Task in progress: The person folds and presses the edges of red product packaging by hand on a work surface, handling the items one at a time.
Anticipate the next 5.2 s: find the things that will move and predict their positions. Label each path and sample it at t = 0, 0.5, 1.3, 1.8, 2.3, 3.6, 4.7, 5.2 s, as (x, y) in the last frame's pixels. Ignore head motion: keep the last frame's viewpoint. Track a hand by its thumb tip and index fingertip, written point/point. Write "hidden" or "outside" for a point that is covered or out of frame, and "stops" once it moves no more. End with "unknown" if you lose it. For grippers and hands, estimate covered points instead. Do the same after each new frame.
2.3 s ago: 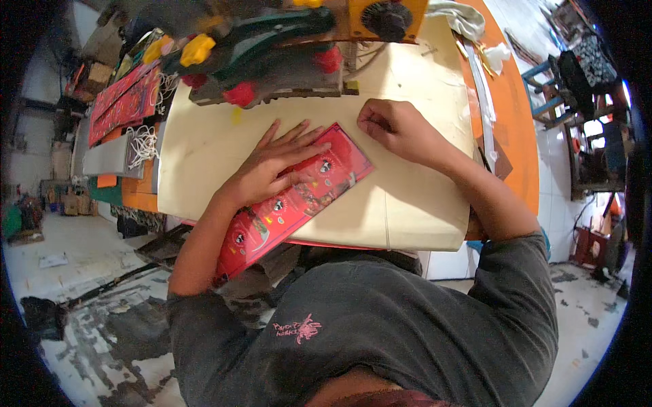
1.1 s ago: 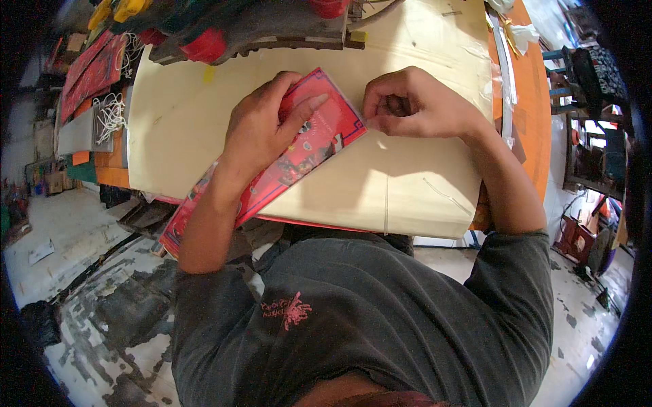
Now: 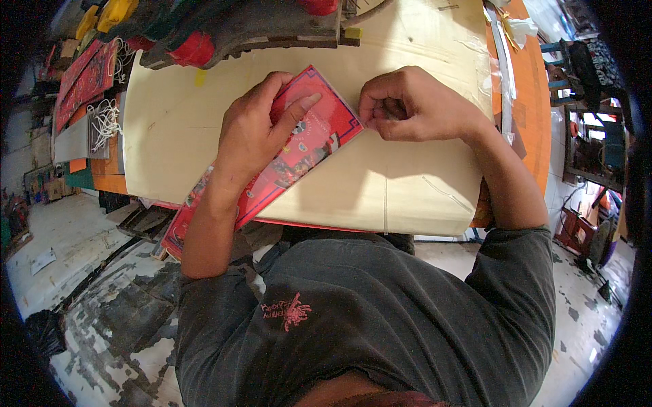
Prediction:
long red printed packaging strip in clear plastic: (265, 168) (264, 168) (264, 169) (263, 170) (262, 170) (265, 178) (263, 193) (265, 191)
left hand: (310, 100)/(295, 84) (310, 100)/(295, 83) (313, 103)/(293, 84) (313, 102)/(294, 84) (313, 102)/(292, 85) (326, 114)/(305, 90) (343, 146)/(330, 112) (342, 147)/(328, 111)
right hand: (386, 130)/(377, 122) (388, 129)/(379, 121) (384, 131)/(378, 122) (383, 131)/(377, 121) (378, 135)/(379, 123) (372, 119)/(370, 106) (410, 16)/(418, 23) (432, 13)/(428, 24)

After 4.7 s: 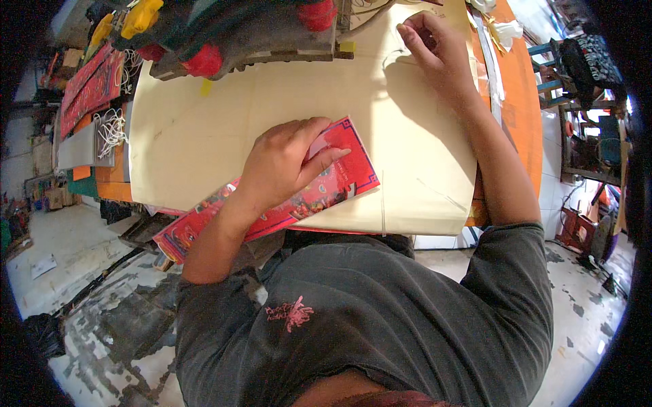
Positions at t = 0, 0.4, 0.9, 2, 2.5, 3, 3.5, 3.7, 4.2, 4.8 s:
long red printed packaging strip in clear plastic: (267, 199) (269, 198) (269, 197) (272, 188) stops
left hand: (342, 154)/(329, 122) (341, 155)/(327, 122) (341, 152)/(324, 122) (329, 135)/(311, 113) (327, 133)/(313, 109) (330, 133)/(313, 97) (328, 134)/(310, 97) (320, 128)/(306, 94) (318, 127)/(301, 103) (320, 127)/(302, 103)
right hand: (400, 30)/(409, 35) (421, 25)/(418, 36) (389, 70)/(365, 40) (376, 81)/(373, 91) (377, 83)/(373, 89) (374, 97)/(366, 95) (373, 100)/(354, 90) (373, 100)/(354, 89) (373, 106)/(345, 93) (373, 130)/(331, 96)

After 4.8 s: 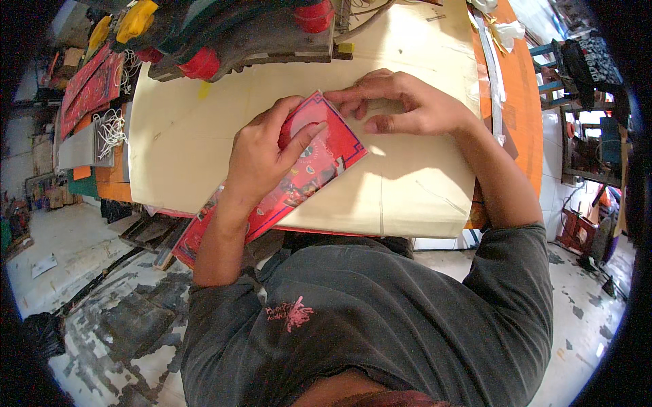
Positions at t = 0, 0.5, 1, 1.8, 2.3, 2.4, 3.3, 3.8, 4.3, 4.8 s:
long red printed packaging strip in clear plastic: (269, 187) (269, 186) (270, 187) (265, 211) (274, 194) (276, 193) (278, 199) (284, 192) (275, 202) (188, 239)
left hand: (319, 129)/(302, 104) (321, 129)/(302, 102) (320, 129)/(301, 104) (375, 201)/(385, 169) (432, 219)/(449, 203) (434, 220)/(450, 203) (433, 228)/(450, 211) (171, 209)/(171, 203) (173, 206)/(183, 205) (102, 267)/(104, 248)
right hand: (372, 132)/(331, 98) (374, 132)/(355, 128) (392, 136)/(385, 138) (369, 112)/(335, 114) (362, 179)/(346, 175) (363, 185)/(347, 181) (362, 189)/(365, 189) (350, 172)/(350, 171) (346, 189)/(322, 172) (341, 182)/(324, 176)

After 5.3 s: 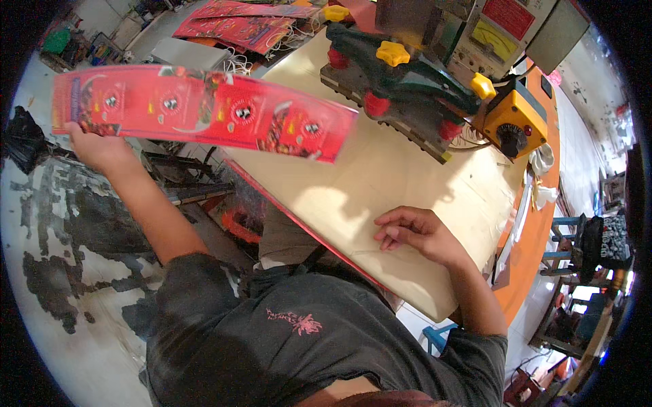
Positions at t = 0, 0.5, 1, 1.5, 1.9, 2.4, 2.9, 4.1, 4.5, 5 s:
long red printed packaging strip in clear plastic: (202, 106) (187, 17) (214, 14) (212, 16) (210, 17) (193, 28) (133, 122) (331, 222) (339, 227) (354, 230)
right hand: (390, 230)/(379, 224) (392, 230)/(380, 223) (394, 230)/(382, 224) (393, 228)/(381, 223) (394, 230)/(381, 224) (394, 230)/(382, 224) (393, 229)/(380, 224) (427, 192)/(439, 169) (422, 204)/(425, 184) (429, 203)/(434, 186)

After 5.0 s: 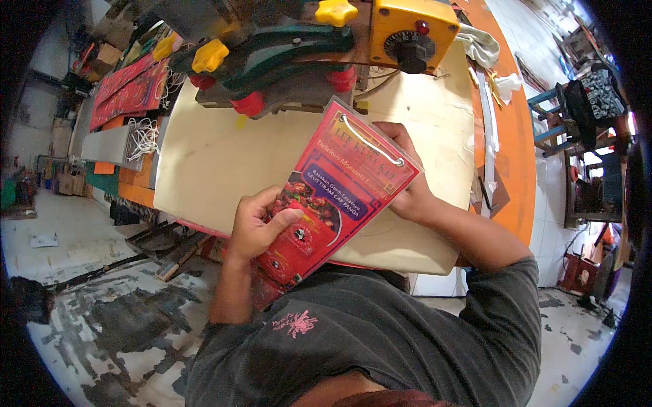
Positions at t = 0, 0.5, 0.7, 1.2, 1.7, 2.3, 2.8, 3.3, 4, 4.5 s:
long red printed packaging strip in clear plastic: (301, 235) (297, 233) (301, 233) (303, 246) (299, 245) (264, 229) (263, 224) (263, 224) (265, 224) (269, 224)
left hand: (300, 209)/(301, 195) (296, 206)/(296, 196) (303, 206)/(301, 197) (323, 187)/(317, 187) (314, 181)/(307, 182) (268, 147)/(261, 132) (271, 145)/(265, 129) (273, 152)/(285, 126) (303, 177)/(291, 135) (306, 155)/(287, 122)
right hand: (362, 171)/(360, 147) (375, 179)/(356, 164) (360, 192)/(337, 170) (356, 227)/(330, 201) (354, 234)/(328, 209) (347, 222)/(320, 191) (348, 225)/(327, 209) (349, 224)/(332, 214) stops

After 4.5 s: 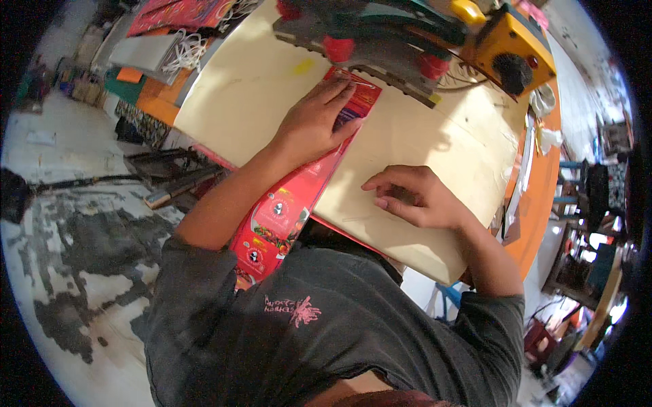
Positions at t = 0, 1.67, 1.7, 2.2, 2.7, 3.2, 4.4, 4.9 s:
long red printed packaging strip in clear plastic: (296, 178) (301, 180) (301, 180) (302, 181) (304, 182) (303, 181) (295, 193) (295, 192)
left hand: (359, 123)/(352, 85) (367, 115)/(356, 79) (366, 115)/(356, 79) (367, 117)/(357, 81) (371, 115)/(360, 79) (371, 115)/(362, 79) (334, 151)/(338, 127) unknown

